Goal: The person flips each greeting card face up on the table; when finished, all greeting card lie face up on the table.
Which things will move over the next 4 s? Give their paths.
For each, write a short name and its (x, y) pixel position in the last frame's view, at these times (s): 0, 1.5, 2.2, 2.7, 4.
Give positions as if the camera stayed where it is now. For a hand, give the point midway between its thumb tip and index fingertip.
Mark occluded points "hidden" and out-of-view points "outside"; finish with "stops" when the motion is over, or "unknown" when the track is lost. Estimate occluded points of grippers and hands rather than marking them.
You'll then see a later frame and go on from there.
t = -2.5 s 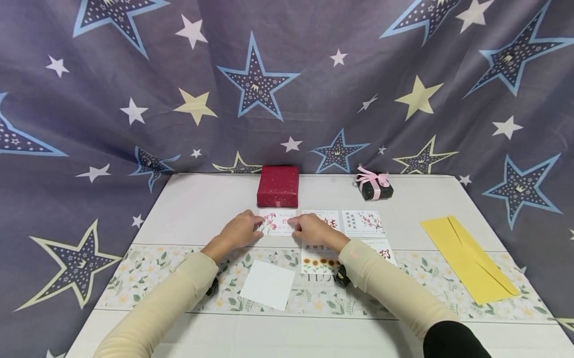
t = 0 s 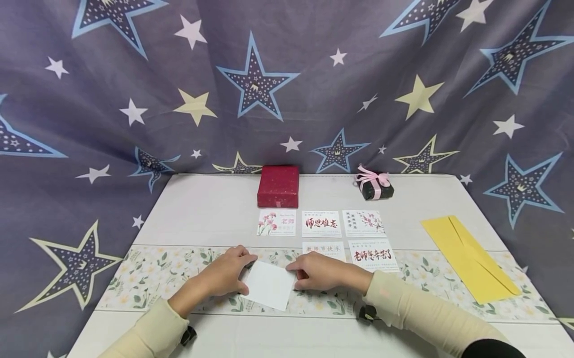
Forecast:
white greeting card with red calligraphy: (268, 284) (268, 282) (269, 257) (271, 241) (273, 255)
left hand: (248, 273) (251, 269) (245, 251) (248, 238) (255, 254)
right hand: (284, 276) (284, 271) (282, 248) (284, 240) (281, 262)

